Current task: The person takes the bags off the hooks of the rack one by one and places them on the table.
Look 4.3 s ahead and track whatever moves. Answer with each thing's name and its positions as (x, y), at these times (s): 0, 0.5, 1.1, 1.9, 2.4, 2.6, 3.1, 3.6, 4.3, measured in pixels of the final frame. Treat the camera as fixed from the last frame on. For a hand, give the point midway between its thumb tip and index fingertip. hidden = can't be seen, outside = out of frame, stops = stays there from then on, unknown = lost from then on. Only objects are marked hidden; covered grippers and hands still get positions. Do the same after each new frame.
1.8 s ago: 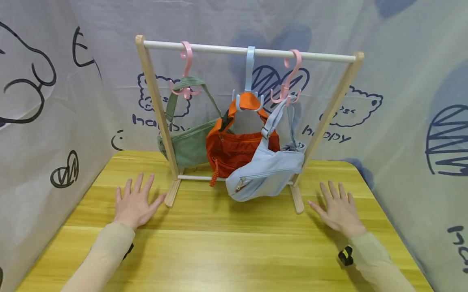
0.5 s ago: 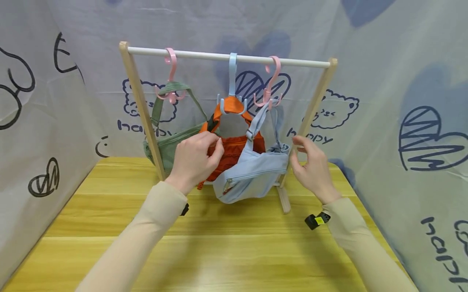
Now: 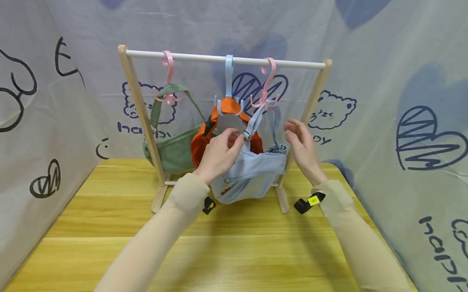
left hand: (241, 134) (249, 133) (261, 133) (262, 124) (263, 108) (265, 102) (270, 95) (268, 96) (268, 106)
right hand: (284, 127) (280, 120) (275, 117) (272, 114) (273, 111) (273, 110) (273, 109) (271, 113) (268, 109)

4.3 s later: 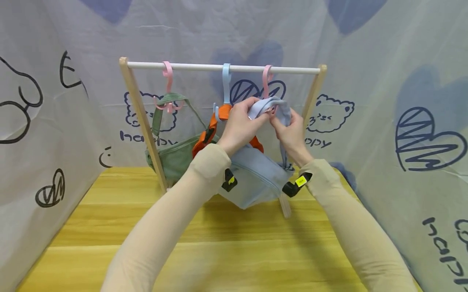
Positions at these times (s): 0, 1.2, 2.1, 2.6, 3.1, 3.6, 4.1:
light blue fabric bag: (254, 175) (257, 180) (251, 192) (249, 202) (252, 208) (252, 212) (254, 211)
left hand: (265, 111) (264, 108) (260, 124) (257, 134) (255, 138) (248, 142) (243, 141)
right hand: (266, 115) (266, 115) (270, 153) (272, 176) (276, 188) (279, 197) (267, 215)

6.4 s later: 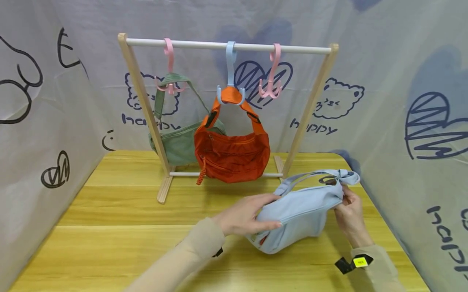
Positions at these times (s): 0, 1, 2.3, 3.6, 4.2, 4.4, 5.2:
light blue fabric bag: (296, 216) (294, 216) (305, 225) (318, 219) (321, 219) (322, 219) (326, 222)
left hand: (278, 207) (269, 187) (264, 202) (274, 210) stops

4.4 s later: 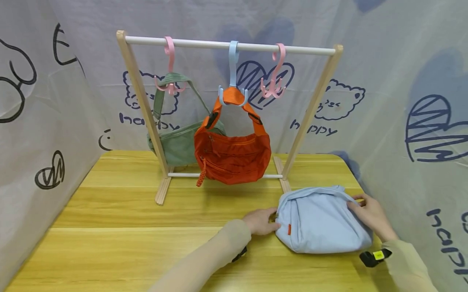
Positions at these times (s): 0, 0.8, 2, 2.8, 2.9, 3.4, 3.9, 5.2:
orange shoulder bag: (233, 157) (233, 157) (233, 157) (233, 157) (233, 157) (233, 157) (232, 162) (234, 167)
left hand: (276, 213) (276, 212) (236, 156) (211, 116) (211, 113) (213, 103) (215, 105) (225, 116)
right hand: (343, 198) (344, 194) (276, 166) (259, 132) (257, 128) (249, 117) (245, 114) (243, 109)

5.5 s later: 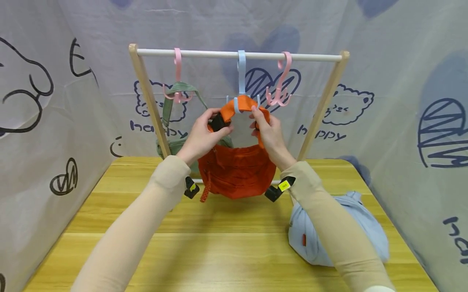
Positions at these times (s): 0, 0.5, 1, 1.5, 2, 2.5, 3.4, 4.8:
orange shoulder bag: (237, 171) (234, 167) (233, 164) (236, 167) (240, 170) (241, 171) (246, 169) (244, 175)
left hand: (227, 121) (225, 108) (228, 97) (236, 109) (237, 111) (238, 112) (235, 112) (233, 114)
right hand: (249, 115) (249, 112) (247, 112) (247, 114) (248, 116) (247, 117) (262, 106) (266, 119)

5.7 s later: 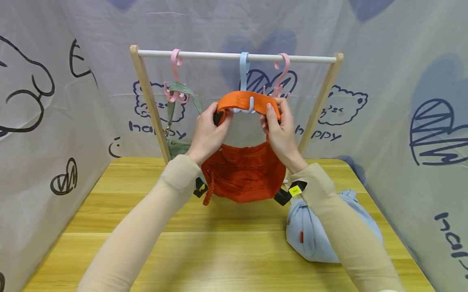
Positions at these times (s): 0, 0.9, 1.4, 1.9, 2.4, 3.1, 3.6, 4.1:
orange shoulder bag: (244, 173) (244, 164) (242, 171) (240, 187) (240, 208) (240, 226) (240, 234) (242, 239)
left hand: (230, 113) (228, 113) (225, 110) (226, 133) (227, 163) (225, 189) (219, 204) (217, 214)
right hand: (263, 108) (257, 92) (261, 108) (267, 133) (266, 158) (261, 178) (257, 193) (259, 201)

